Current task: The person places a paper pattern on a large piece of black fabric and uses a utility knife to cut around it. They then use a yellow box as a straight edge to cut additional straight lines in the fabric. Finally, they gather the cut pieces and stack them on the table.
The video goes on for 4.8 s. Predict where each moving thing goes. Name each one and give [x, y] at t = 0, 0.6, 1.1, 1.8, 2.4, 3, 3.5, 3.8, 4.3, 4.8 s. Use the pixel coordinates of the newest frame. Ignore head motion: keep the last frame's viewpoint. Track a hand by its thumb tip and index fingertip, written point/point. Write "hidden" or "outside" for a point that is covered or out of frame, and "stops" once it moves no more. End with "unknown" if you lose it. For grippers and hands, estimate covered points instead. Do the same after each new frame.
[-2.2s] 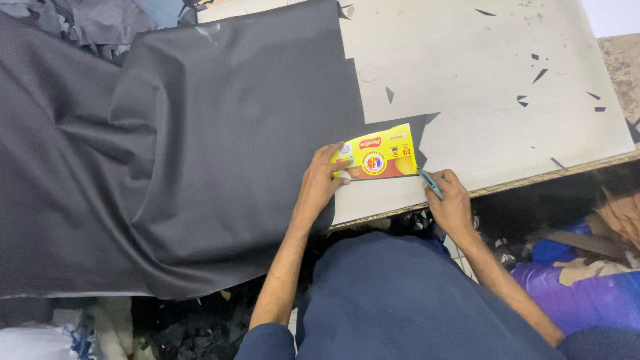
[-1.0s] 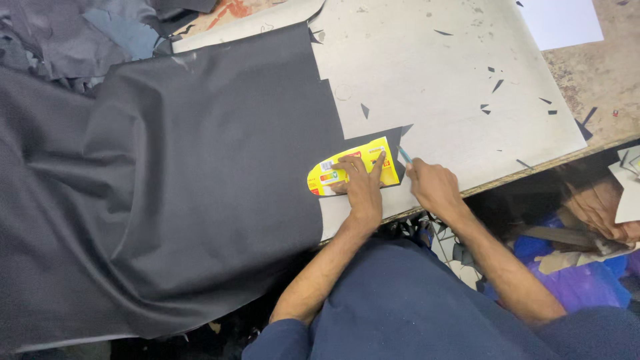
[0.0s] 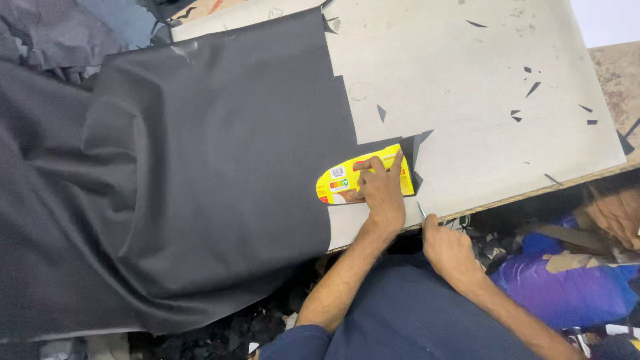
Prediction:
yellow cardboard pattern with white back: [364, 176] [359, 174] [352, 166] [351, 160] [363, 161] [365, 161] [364, 163] [360, 164] stops
teal utility knife: [422, 213] [456, 192] [394, 182] [355, 192] [308, 150] [307, 144] [331, 157] [360, 148] [448, 121] [464, 94]
left hand: [377, 185]/[398, 149] [378, 174]/[380, 150] [314, 176]/[326, 151] [321, 173]/[333, 151] [362, 166]/[339, 163] [374, 170]/[341, 173] [368, 169]/[327, 168] [365, 169]/[324, 168] [360, 171]/[312, 167] [322, 174]/[310, 168]
right hand: [429, 225]/[434, 223] [466, 178]/[474, 179] [394, 179]/[382, 171] [371, 186]/[355, 187] [319, 165]/[309, 169] [323, 158]/[311, 171] [340, 152]/[321, 155] [367, 145]/[350, 144] [451, 111]/[434, 110] [404, 162]/[406, 148]

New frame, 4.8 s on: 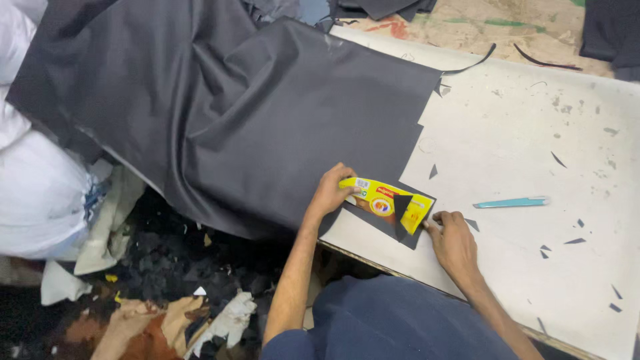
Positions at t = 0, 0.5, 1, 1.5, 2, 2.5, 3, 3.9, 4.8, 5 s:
yellow cardboard pattern with white back: [388, 202] [366, 125] [367, 128] [405, 86] [406, 90] [401, 78] [400, 88] stops
rounded black fabric cutout: [385, 222] [387, 217] [529, 201] [547, 167] stops
left hand: [358, 188]/[352, 177] [343, 140]/[336, 128] [342, 141]/[338, 130] [381, 78]/[387, 62] [381, 79]/[392, 65] [374, 77]/[381, 74] [369, 82]/[379, 85] [422, 112]/[429, 89] [425, 111]/[434, 87] [426, 111]/[435, 88]
right hand: [426, 225]/[435, 216] [413, 231]/[428, 230] [555, 215]/[573, 209] [412, 125]/[418, 107] [415, 119]/[423, 110] [434, 106]/[430, 103] [418, 110]/[427, 97] [442, 105]/[447, 94] [433, 108]/[436, 93] [431, 108]/[437, 94]

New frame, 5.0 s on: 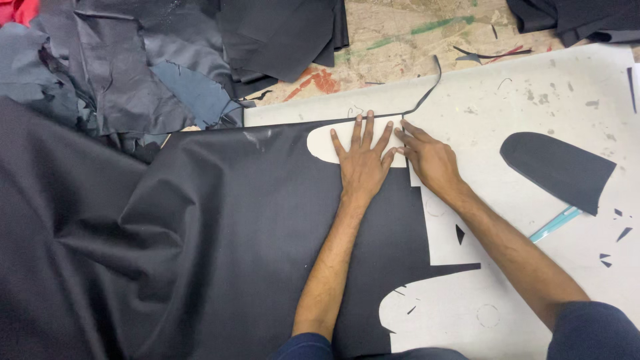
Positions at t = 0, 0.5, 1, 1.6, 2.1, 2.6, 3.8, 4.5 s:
teal utility knife: [555, 224] [555, 224] [555, 224] [555, 224] [555, 224] [555, 224] [539, 231] [327, 123]
left hand: [395, 151]/[391, 124] [401, 151]/[398, 124] [399, 151]/[397, 123] [362, 156]/[325, 136] [360, 156]/[326, 138] [371, 153]/[327, 134] [388, 154]/[369, 125] [400, 155]/[376, 125]
right hand: [401, 149]/[398, 130] [403, 149]/[400, 128] [402, 149]/[400, 129] [399, 147]/[397, 128] [399, 149]/[398, 130] [399, 160]/[401, 125] [548, 242]/[539, 229] [337, 116]/[323, 115]

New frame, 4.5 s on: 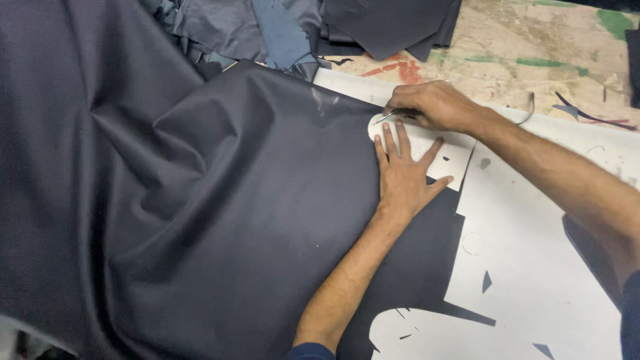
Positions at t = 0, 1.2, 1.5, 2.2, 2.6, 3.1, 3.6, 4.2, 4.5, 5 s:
teal utility knife: [398, 113] [413, 90] [413, 105] [481, 137] [509, 126] [389, 144] [383, 151] [429, 175] [464, 194] [486, 200]
left hand: [451, 178]/[439, 139] [454, 183]/[442, 140] [452, 184]/[438, 147] [451, 182]/[438, 140] [441, 174]/[433, 137] [368, 120]/[400, 120] [378, 118]/[405, 122] [379, 120]/[405, 128] [385, 121]/[403, 127] [421, 161]/[408, 134]
right hand: [404, 114]/[391, 107] [408, 108]/[389, 104] [420, 121]/[401, 107] [506, 154]/[478, 133] [527, 138]/[508, 131] [382, 147]/[383, 132] [380, 153]/[378, 138] [432, 178]/[421, 167] [464, 194]/[453, 183] [481, 198]/[461, 186]

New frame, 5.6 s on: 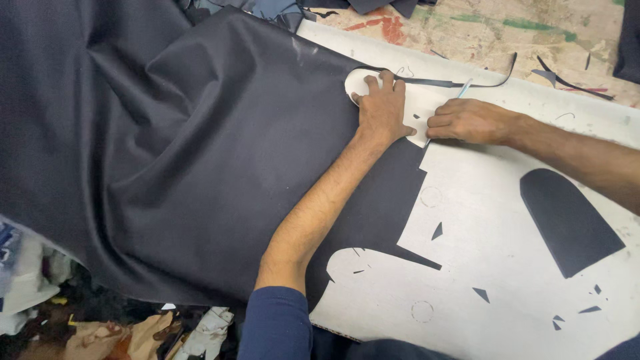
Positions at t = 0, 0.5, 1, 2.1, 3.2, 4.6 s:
yellow cardboard pattern with white back: [398, 106] [394, 105] [390, 104] [370, 113] [373, 96] [363, 142]
teal utility knife: [452, 106] [517, 77] [444, 94] [427, 86] [594, 220] [404, 220]
rounded black fabric cutout: hidden hidden hidden hidden [553, 206] [565, 218]
left hand: [411, 135]/[395, 84] [389, 135]/[390, 82] [373, 123]/[393, 83] [352, 113]/[344, 87] [402, 121]/[376, 77] [319, 135]/[328, 114]
right hand: [447, 134]/[428, 132] [480, 91]/[470, 83] [428, 102]/[444, 90] [415, 92]/[419, 90] [572, 227]/[631, 212] [400, 218]/[410, 195]

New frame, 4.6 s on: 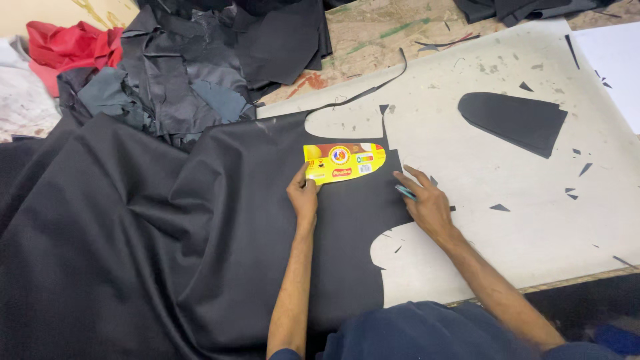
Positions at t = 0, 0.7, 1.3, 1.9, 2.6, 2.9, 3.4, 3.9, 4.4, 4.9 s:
yellow cardboard pattern with white back: [344, 162] [350, 161] [350, 163] [350, 162] [354, 160] [354, 159] [355, 158] [352, 160] [355, 160] [357, 158]
teal utility knife: [406, 192] [390, 183] [393, 187] [394, 186] [407, 165] [369, 138] [326, 140] [361, 143] [397, 145] [406, 147]
left hand: [310, 177]/[308, 159] [322, 173]/[314, 161] [321, 175]/[314, 163] [322, 176]/[314, 163] [340, 169]/[331, 157] [375, 169]/[343, 150] [377, 171]/[341, 157] [377, 171]/[339, 152] [381, 167]/[338, 150] [381, 154]/[342, 144]
right hand: [402, 194]/[397, 172] [391, 187]/[382, 169] [392, 188]/[387, 171] [392, 188]/[387, 171] [402, 169]/[398, 156] [382, 142]/[367, 130] [328, 152]/[324, 139] [370, 151]/[359, 140] [414, 152]/[396, 142] [421, 148]/[407, 145]

